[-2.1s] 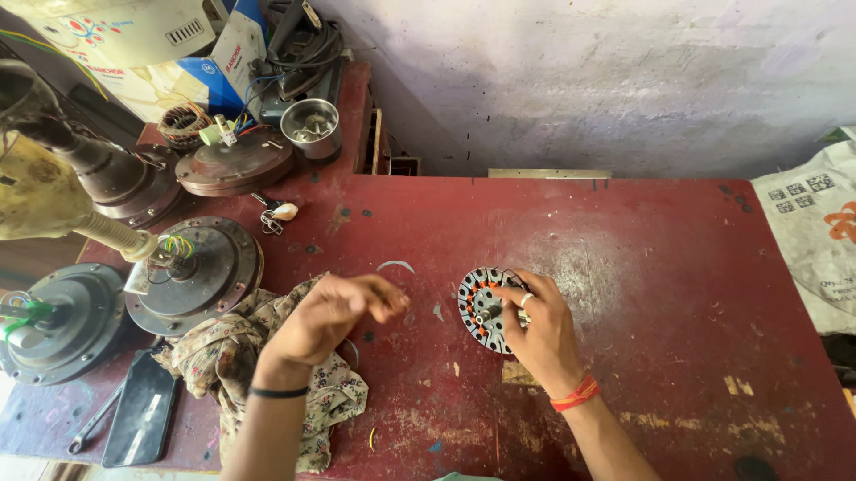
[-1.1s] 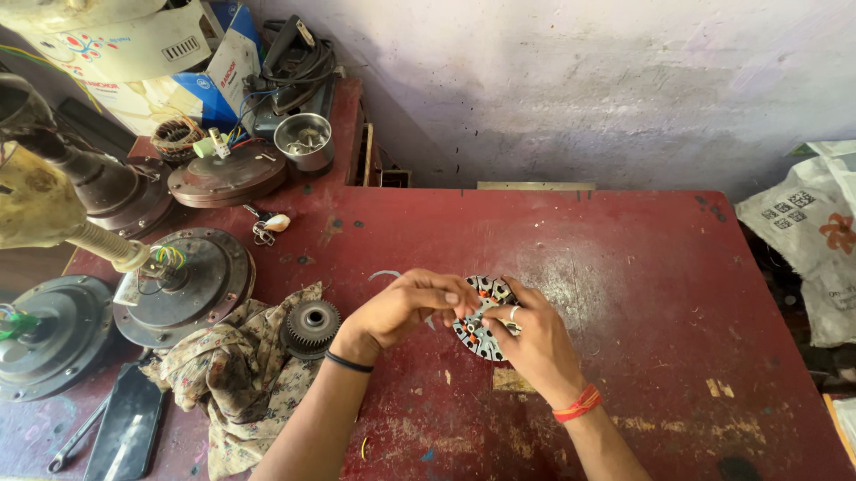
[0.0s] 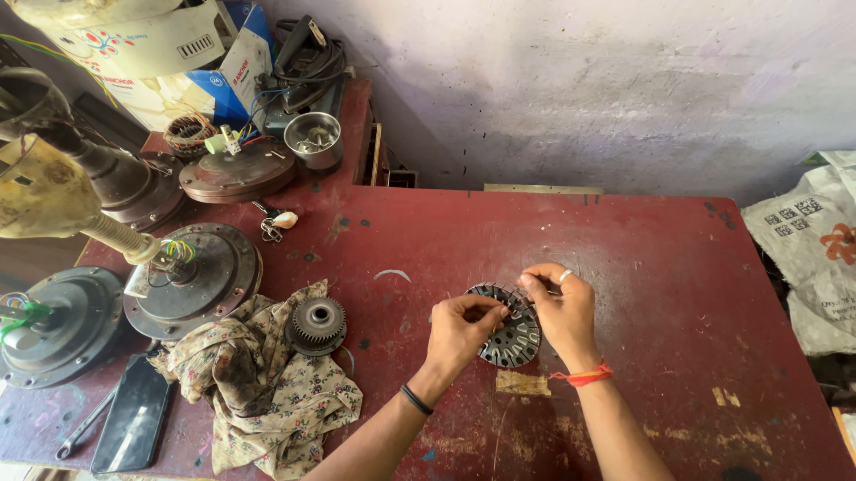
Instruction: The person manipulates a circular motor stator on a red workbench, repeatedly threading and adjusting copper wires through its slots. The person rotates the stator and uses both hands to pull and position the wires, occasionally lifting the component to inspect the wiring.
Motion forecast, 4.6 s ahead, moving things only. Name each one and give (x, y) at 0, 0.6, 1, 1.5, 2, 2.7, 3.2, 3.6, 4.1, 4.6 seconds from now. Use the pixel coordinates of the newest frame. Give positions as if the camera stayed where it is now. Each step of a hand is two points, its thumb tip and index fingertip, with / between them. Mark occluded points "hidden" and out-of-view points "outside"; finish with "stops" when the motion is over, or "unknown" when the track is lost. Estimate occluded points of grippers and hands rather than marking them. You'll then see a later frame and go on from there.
left hand: (502, 310)/(502, 307) (476, 305)/(491, 304) (483, 301)/(490, 313) (483, 314)/(484, 319) (480, 293)/(494, 328) (506, 291)/(505, 333) (527, 326)/(510, 347) (503, 316)/(486, 343) (474, 323)/(474, 334) (453, 336)/(457, 339)
right hand: (524, 278)/(523, 273) (526, 296)/(519, 287) (525, 302)/(517, 292) (518, 308)/(512, 297) (530, 293)/(513, 298) (539, 302)/(533, 287) (537, 302)/(540, 290) (534, 305)/(529, 294) (511, 312)/(516, 301) (502, 315)/(517, 295)

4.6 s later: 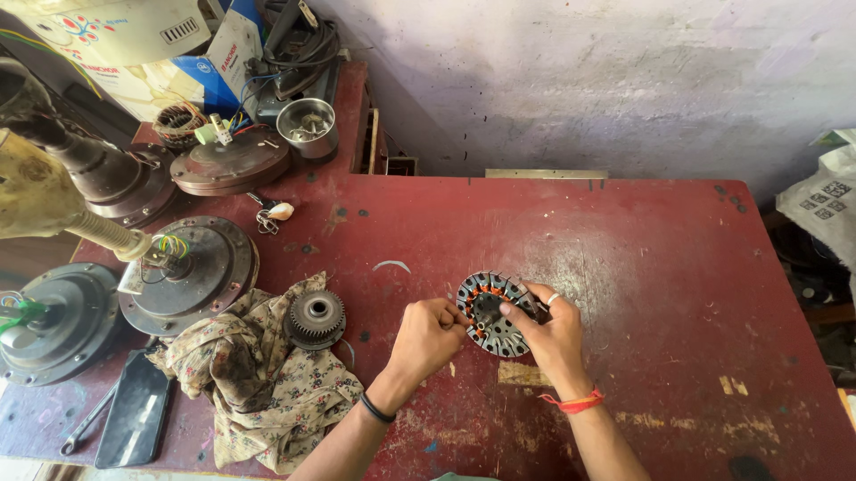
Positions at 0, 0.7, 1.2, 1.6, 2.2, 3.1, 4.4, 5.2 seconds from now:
thin copper wire: (514, 412) hidden hidden hidden hidden hidden (517, 365) hidden
left hand: (453, 328)/(457, 332) (456, 337)/(456, 342) (467, 283)/(459, 259) (491, 296)/(493, 272) (483, 297)/(484, 278) (493, 288)/(493, 282) (472, 288)/(484, 264) (480, 293)/(489, 274)
right hand: (503, 306)/(518, 286) (507, 306)/(515, 286) (494, 297)/(496, 275) (502, 296)/(505, 275) (494, 300)/(499, 284) (484, 314)/(496, 318) (512, 272)/(511, 277) (501, 307)/(500, 300)

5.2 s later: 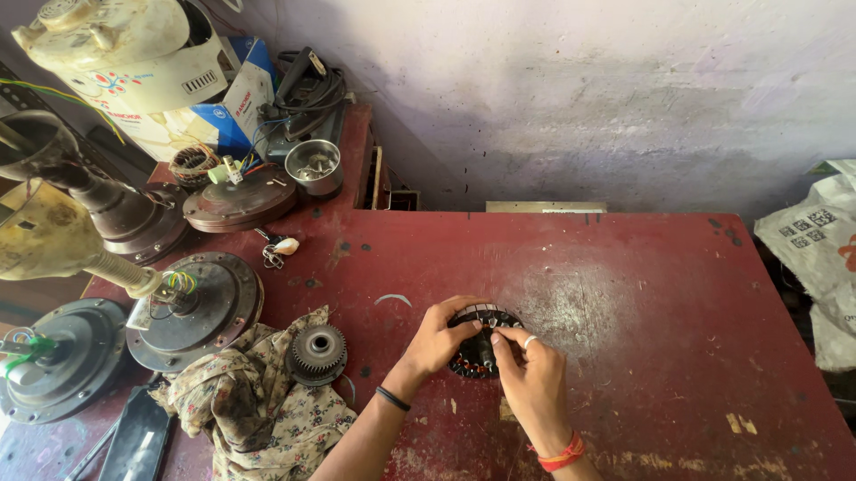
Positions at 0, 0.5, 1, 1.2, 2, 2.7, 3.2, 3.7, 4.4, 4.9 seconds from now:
left hand: (477, 325)/(486, 306) (467, 314)/(481, 320) (474, 323)/(480, 309) (478, 324)/(483, 308) (486, 329)/(484, 314) (494, 318)/(487, 310) (497, 323)/(486, 311) (484, 312)/(484, 309) (462, 314)/(474, 297) (463, 331)/(491, 297)
right hand: (498, 340)/(497, 332) (497, 358)/(495, 358) (497, 408)/(490, 409) (485, 426)/(484, 431) (469, 451)/(481, 460) (491, 336)/(497, 332) (506, 379)/(491, 383) (446, 479)/outside (509, 315)/(507, 323) (506, 313)/(504, 323)

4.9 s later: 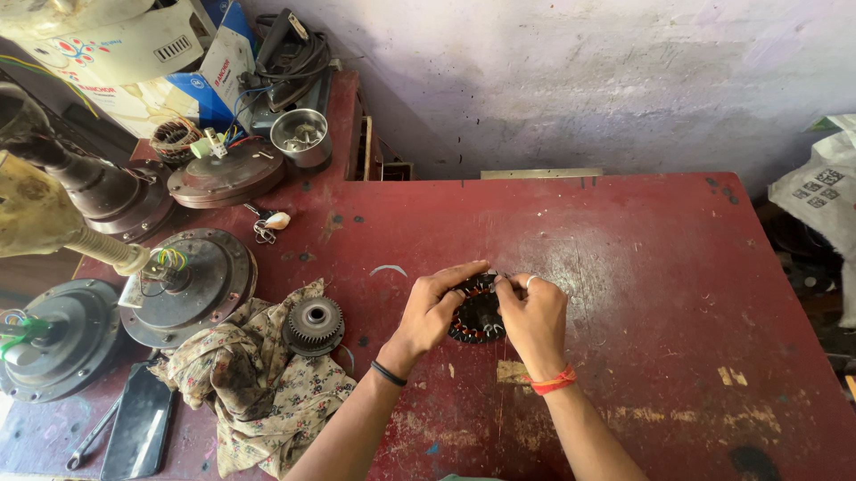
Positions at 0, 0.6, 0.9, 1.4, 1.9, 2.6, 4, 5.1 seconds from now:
round slotted motor stator: (479, 307) (476, 306) (476, 307) (477, 307) (477, 305) (478, 306) (480, 278) (492, 242)
thin copper wire: (503, 401) (505, 408) (506, 412) (504, 412) (508, 421) (505, 424) (487, 337) (497, 311)
left hand: (457, 298)/(484, 263) (456, 270)/(480, 261) (467, 290)/(479, 268) (471, 291)/(476, 276) (470, 289)/(477, 276) (464, 286)/(470, 280) (473, 264)/(470, 250) (491, 233)/(487, 214)
right hand: (500, 279)/(498, 290) (484, 298)/(485, 296) (481, 299)/(482, 293) (483, 295)/(478, 285) (493, 300)/(488, 300) (491, 321)/(488, 325) (493, 277)/(495, 260) (498, 228)/(500, 222)

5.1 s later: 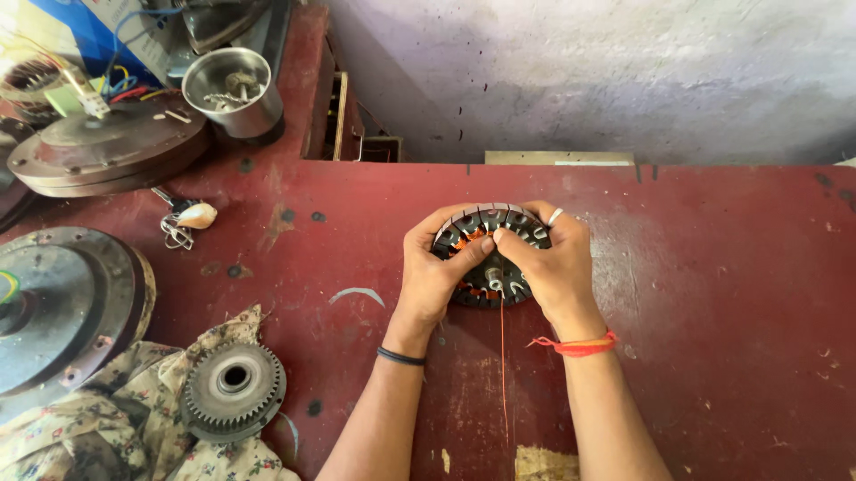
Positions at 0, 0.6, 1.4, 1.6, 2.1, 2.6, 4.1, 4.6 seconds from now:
round slotted motor stator: (492, 255) (484, 248) (481, 242) (480, 244) (478, 253) (480, 252) stops
thin copper wire: (503, 367) (497, 350) (493, 335) (492, 339) (490, 341) (491, 337) (438, 324) (445, 332)
left hand: (493, 242)/(486, 212) (482, 233)/(474, 211) (479, 223)/(471, 209) (479, 226)/(472, 211) (475, 229)/(469, 221) (482, 229)/(477, 221) stops
right hand: (502, 233)/(505, 224) (491, 230)/(491, 220) (489, 219)/(486, 210) (492, 223)/(489, 213) (497, 234)/(500, 209) (490, 252)/(490, 240) (389, 388)/(370, 371) (518, 231)/(511, 206)

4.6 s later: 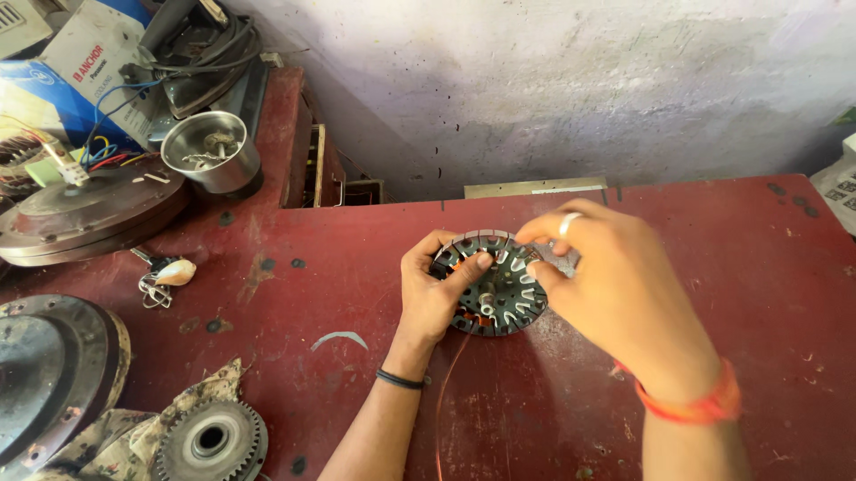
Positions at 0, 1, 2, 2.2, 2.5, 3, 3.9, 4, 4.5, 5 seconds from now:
thin copper wire: (445, 381) (498, 343) (527, 343) (538, 346) (533, 341) (529, 343) (510, 356) (515, 355) (509, 358) (507, 359)
left hand: (486, 257)/(477, 254) (470, 272)/(483, 264) (483, 284)/(509, 258) (479, 281)/(501, 259) (480, 274)/(494, 257) (543, 297)/(482, 261) (494, 286)/(488, 262) (493, 285)/(490, 266) (501, 276)/(484, 269) (481, 280)/(475, 274)
right hand: (526, 265)/(517, 237) (498, 217)/(500, 212) (513, 218)/(517, 214) (525, 223)/(523, 216) (532, 225)/(526, 215) (527, 225)/(516, 211) (540, 230)/(519, 217) (538, 237)/(523, 223) (549, 242)/(519, 235) (527, 222)/(526, 254)

